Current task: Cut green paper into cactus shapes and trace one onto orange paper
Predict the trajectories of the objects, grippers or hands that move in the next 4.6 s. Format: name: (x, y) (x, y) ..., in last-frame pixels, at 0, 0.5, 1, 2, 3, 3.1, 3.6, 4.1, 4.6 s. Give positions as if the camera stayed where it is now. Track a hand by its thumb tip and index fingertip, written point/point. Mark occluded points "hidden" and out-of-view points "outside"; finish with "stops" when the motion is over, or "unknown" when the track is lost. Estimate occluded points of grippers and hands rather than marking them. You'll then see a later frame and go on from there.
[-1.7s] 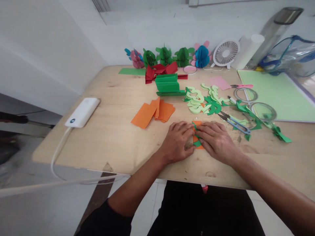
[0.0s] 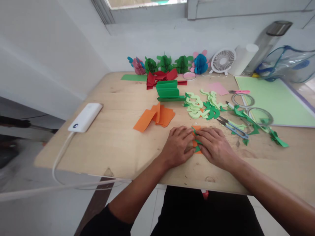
white pen: (232, 107) (232, 107) (232, 107) hidden (231, 143) (231, 137) (215, 162) (211, 162) (208, 160)
left hand: (195, 150)/(196, 140) (195, 150)/(196, 140) (194, 150)/(196, 142) (194, 151)/(196, 141) (194, 149)/(195, 141) (194, 149)/(195, 141) (195, 149)/(195, 139) (190, 145)/(195, 139) (189, 146)/(195, 139)
right hand: (200, 145)/(192, 139) (200, 144)/(193, 138) (258, 126)/(257, 123) (236, 99)/(239, 101) (216, 133)/(215, 125) (211, 134)/(211, 129) (200, 149)/(193, 144) stops

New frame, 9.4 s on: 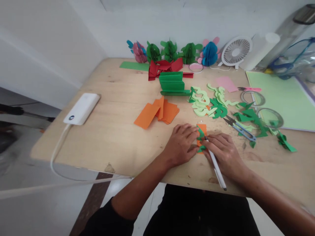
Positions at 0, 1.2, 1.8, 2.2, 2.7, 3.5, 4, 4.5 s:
white pen: (216, 167) (217, 141) (224, 124) (222, 125) (220, 126) (222, 127) stops
right hand: (205, 149)/(200, 145) (202, 131)/(198, 127) (202, 123)/(202, 124) stops

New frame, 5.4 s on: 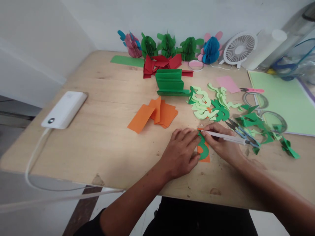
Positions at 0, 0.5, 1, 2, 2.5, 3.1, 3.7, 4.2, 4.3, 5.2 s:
white pen: (225, 136) (228, 139) (232, 145) (234, 152) (235, 154) (235, 151) (235, 152) (235, 153) (236, 154) (240, 161)
right hand: (204, 133)/(204, 133) (205, 135)/(207, 137) (209, 139)/(210, 140) (212, 144)/(212, 146) (212, 147)/(213, 148) (210, 147)/(211, 148) (211, 148)/(211, 149) (212, 148)/(212, 150) (212, 149)/(213, 150) (215, 153)/(216, 155)

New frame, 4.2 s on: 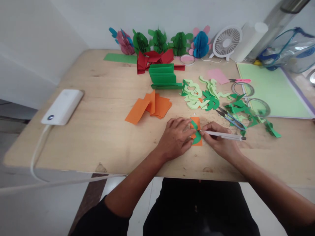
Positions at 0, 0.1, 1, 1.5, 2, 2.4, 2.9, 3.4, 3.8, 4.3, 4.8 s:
white pen: (222, 134) (223, 135) (227, 140) (227, 143) (227, 145) (228, 146) (228, 147) (229, 148) (231, 155) (221, 160) (222, 160)
right hand: (203, 132)/(203, 134) (202, 133)/(203, 134) (205, 136)/(207, 138) (206, 138)/(208, 140) (206, 140)/(208, 142) (206, 140)/(208, 143) (207, 142)/(209, 144) (207, 143)/(209, 144) (204, 146)/(204, 145) (202, 147)/(200, 144) (202, 147)/(199, 144)

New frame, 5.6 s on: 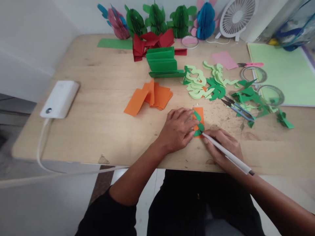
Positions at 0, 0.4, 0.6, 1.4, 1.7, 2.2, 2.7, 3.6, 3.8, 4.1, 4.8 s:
right hand: (206, 139)/(202, 135) (206, 139)/(202, 136) (206, 139)/(203, 135) (201, 140)/(200, 140) (201, 141)/(199, 141) (201, 141)/(199, 141) (202, 141)/(200, 141) (206, 140)/(204, 140) (206, 139)/(205, 140) (208, 138)/(206, 139) (209, 138)/(208, 138)

